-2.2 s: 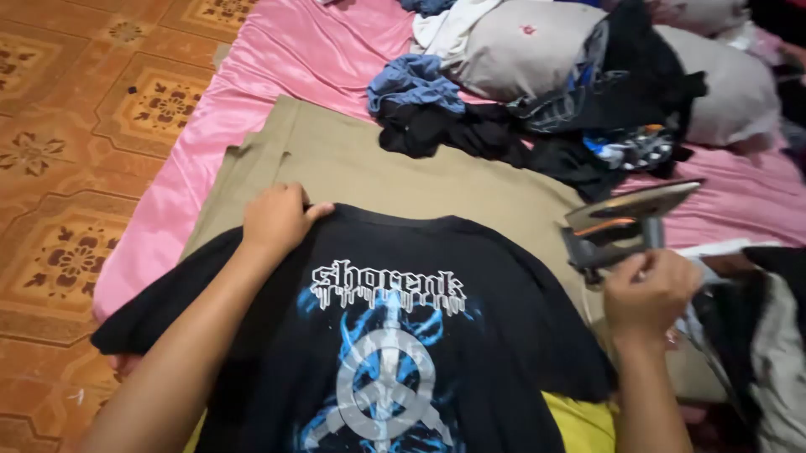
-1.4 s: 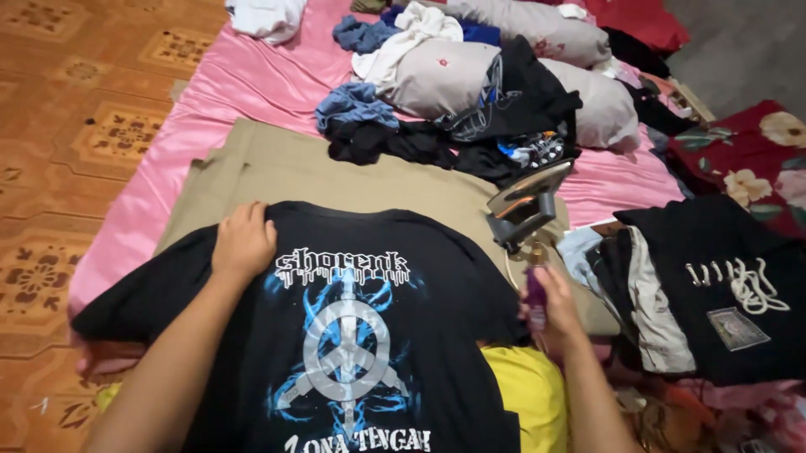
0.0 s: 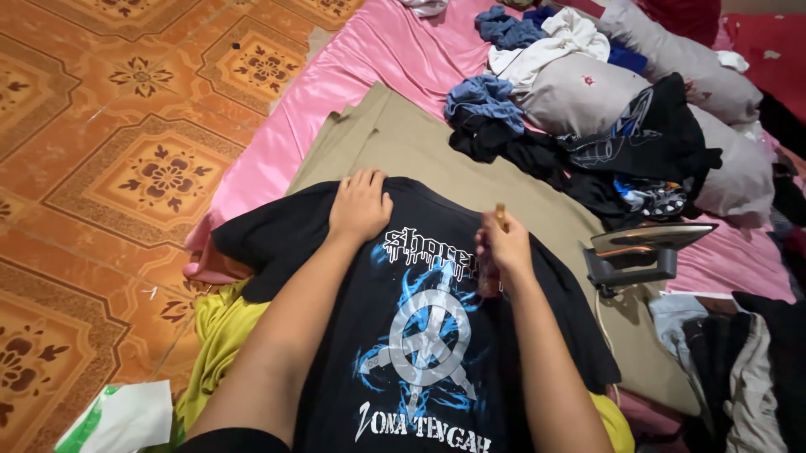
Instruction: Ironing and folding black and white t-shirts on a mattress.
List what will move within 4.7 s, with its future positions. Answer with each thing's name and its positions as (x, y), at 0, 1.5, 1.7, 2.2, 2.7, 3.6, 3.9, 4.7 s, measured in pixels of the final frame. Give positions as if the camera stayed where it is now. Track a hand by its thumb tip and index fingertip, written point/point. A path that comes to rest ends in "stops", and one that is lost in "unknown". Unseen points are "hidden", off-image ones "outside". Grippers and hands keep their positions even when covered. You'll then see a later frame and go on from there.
clothes iron: (642, 253) (642, 253) (642, 253) (642, 253) (645, 237) (449, 219) stops
purple spray bottle: (491, 255) hidden hidden (679, 357) (665, 348) (642, 332) stops
left hand: (388, 196)/(383, 178) (388, 193)/(385, 176) (387, 194)/(384, 176) (388, 195)/(387, 177) (381, 197)/(381, 177) (378, 200)/(378, 173) (377, 198)/(377, 172) (378, 183)/(366, 182)
right hand: (490, 209)/(483, 226) (563, 242)/(561, 255) (567, 253)/(568, 265) (641, 291)/(668, 312) (674, 239)/(677, 242) (433, 205)/(451, 196) (431, 198)/(451, 193) (432, 188)/(453, 201)

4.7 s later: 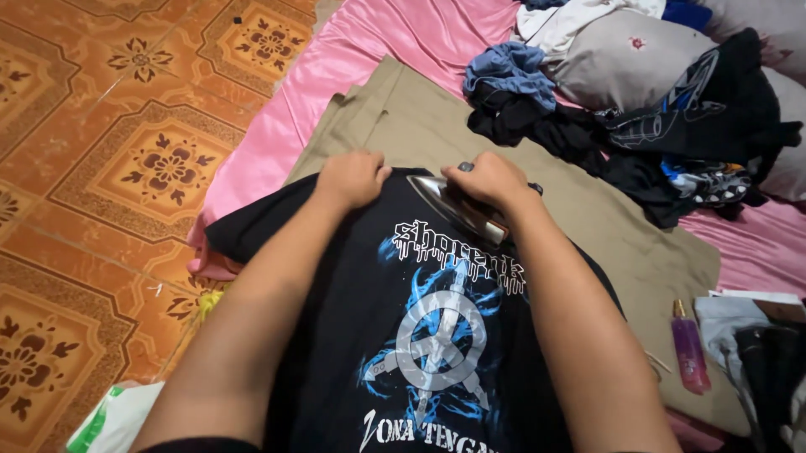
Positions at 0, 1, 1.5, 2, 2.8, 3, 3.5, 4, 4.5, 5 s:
clothes iron: (466, 205) (466, 200) (481, 192) (463, 215) (496, 188) (571, 207) (566, 268) (564, 252) (569, 247) (598, 263)
right hand: (446, 174)/(471, 186) (461, 160)/(476, 173) (478, 153)/(490, 166) (453, 184)/(466, 185) (485, 148)/(506, 160) (578, 163)/(597, 181) (559, 230)/(577, 243) (562, 212)/(575, 223) (571, 200)/(581, 218) (613, 208)/(631, 225)

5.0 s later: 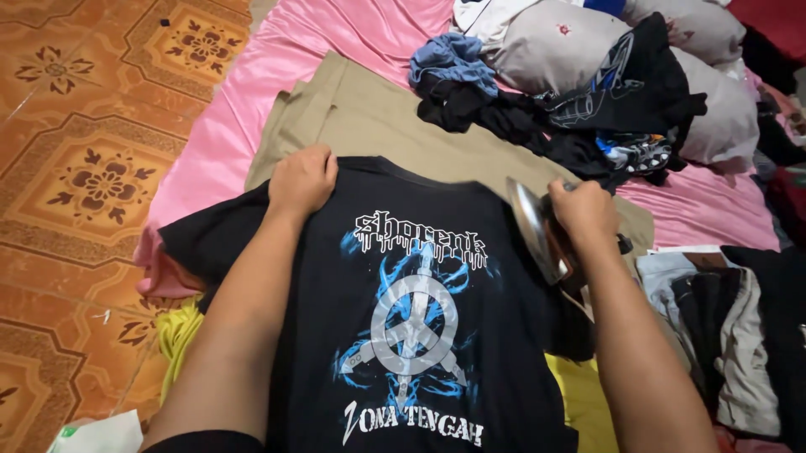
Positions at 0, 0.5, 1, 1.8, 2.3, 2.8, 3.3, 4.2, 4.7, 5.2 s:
clothes iron: (549, 233) (517, 243) (519, 228) (521, 227) (519, 228) (525, 236) (542, 232) (504, 219) (512, 244) (510, 226)
right hand: (557, 181)/(575, 196) (512, 196)/(525, 217) (515, 186)/(528, 199) (517, 184)/(528, 201) (517, 184)/(528, 201) (527, 188)/(540, 205) (540, 180)/(561, 199) (511, 173)/(524, 189) (514, 198)/(527, 215) (511, 182)/(522, 199)

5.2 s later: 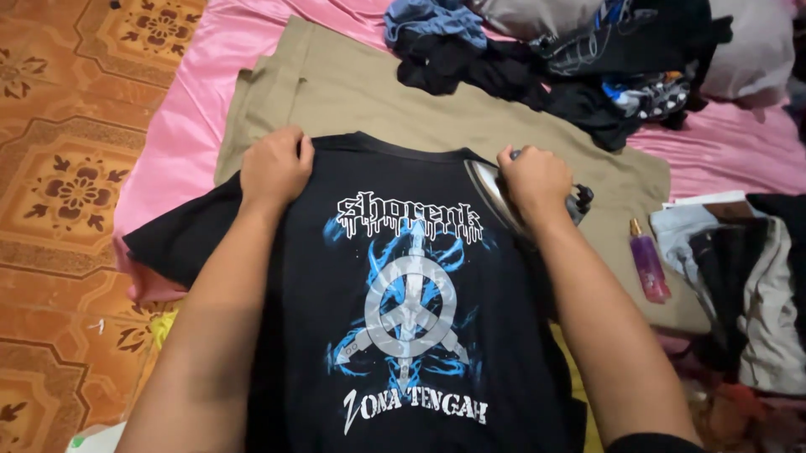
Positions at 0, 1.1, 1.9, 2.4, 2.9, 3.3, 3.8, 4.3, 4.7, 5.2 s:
black printed t-shirt: (411, 293) (411, 293) (411, 293) (411, 293) (411, 293) (419, 288) (482, 329) (473, 423) (473, 422) (475, 381)
clothes iron: (510, 198) (669, 159) (662, 160) (663, 164) (668, 158) stops
left hand: (308, 139)/(298, 145) (307, 127)/(295, 134) (463, 226)/(459, 185) (470, 242)/(470, 201) (478, 250)/(487, 211) (328, 274)/(275, 264) (303, 280)/(294, 290) outside/(313, 448) outside/(349, 446) (412, 378)/(400, 358)
right hand: (509, 147)/(523, 164) (681, 174)/(668, 179) (640, 178)/(678, 178) (637, 179)/(678, 179) (583, 152)/(587, 140) (496, 182)/(501, 173) (615, 174)/(609, 171) (688, 323)/(683, 323) (402, 341)/(408, 331) (550, 167)/(547, 162)

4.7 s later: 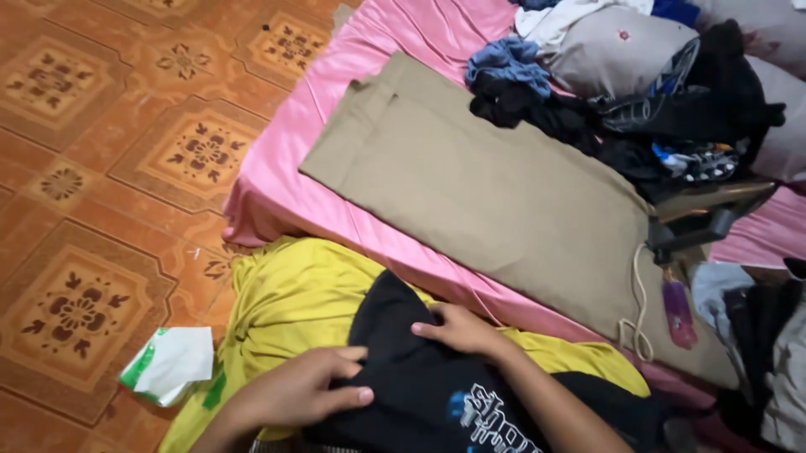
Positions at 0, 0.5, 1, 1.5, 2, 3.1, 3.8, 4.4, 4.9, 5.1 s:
black printed t-shirt: (472, 409) (480, 337) (490, 309) (488, 319) (491, 331) (485, 324) (490, 326) (488, 332) (498, 331) (495, 335)
purple spray bottle: (678, 311) (678, 311) (678, 311) (678, 311) (670, 277) (539, 234) hidden hidden (716, 270) (687, 280)
left hand: (366, 400)/(355, 386) (426, 308)/(419, 293) (447, 215)/(432, 216) (425, 230)/(415, 236) (451, 157)/(429, 162) (449, 163)/(435, 163) (443, 162)/(432, 163) (441, 158)/(432, 160) (448, 153)/(440, 153) (490, 151)/(473, 146)
right hand: (419, 326)/(425, 322) (578, 184)/(576, 180) (536, 179)/(545, 179) (555, 211)/(565, 211) (654, 286)/(686, 286) (558, 202)/(541, 212) (550, 183)/(553, 211) (573, 214)/(578, 231) (693, 259)/(716, 273) (714, 246)/(775, 256)

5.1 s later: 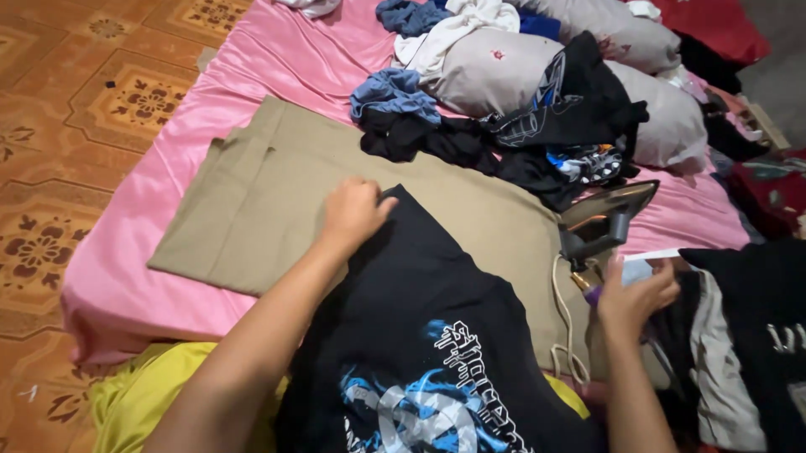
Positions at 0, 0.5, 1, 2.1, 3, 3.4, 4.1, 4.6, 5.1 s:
black printed t-shirt: (428, 396) (421, 401) (412, 389) stops
clothes iron: (602, 220) (615, 204) (440, 221) (426, 225) (406, 241) (406, 243) (402, 244) (402, 262) (413, 255)
left hand: (391, 197)/(373, 193) (408, 191)/(393, 182) (340, 216)/(316, 213) (327, 216)/(319, 216) (327, 216)/(318, 210) stops
right hand: (614, 259)/(664, 261) (644, 211)/(651, 209) (436, 189)/(451, 178) (418, 195)/(440, 194) (392, 211)/(411, 208) (394, 213)/(411, 206) (391, 218)/(405, 211) (403, 259)/(419, 246) (402, 238)/(418, 226)

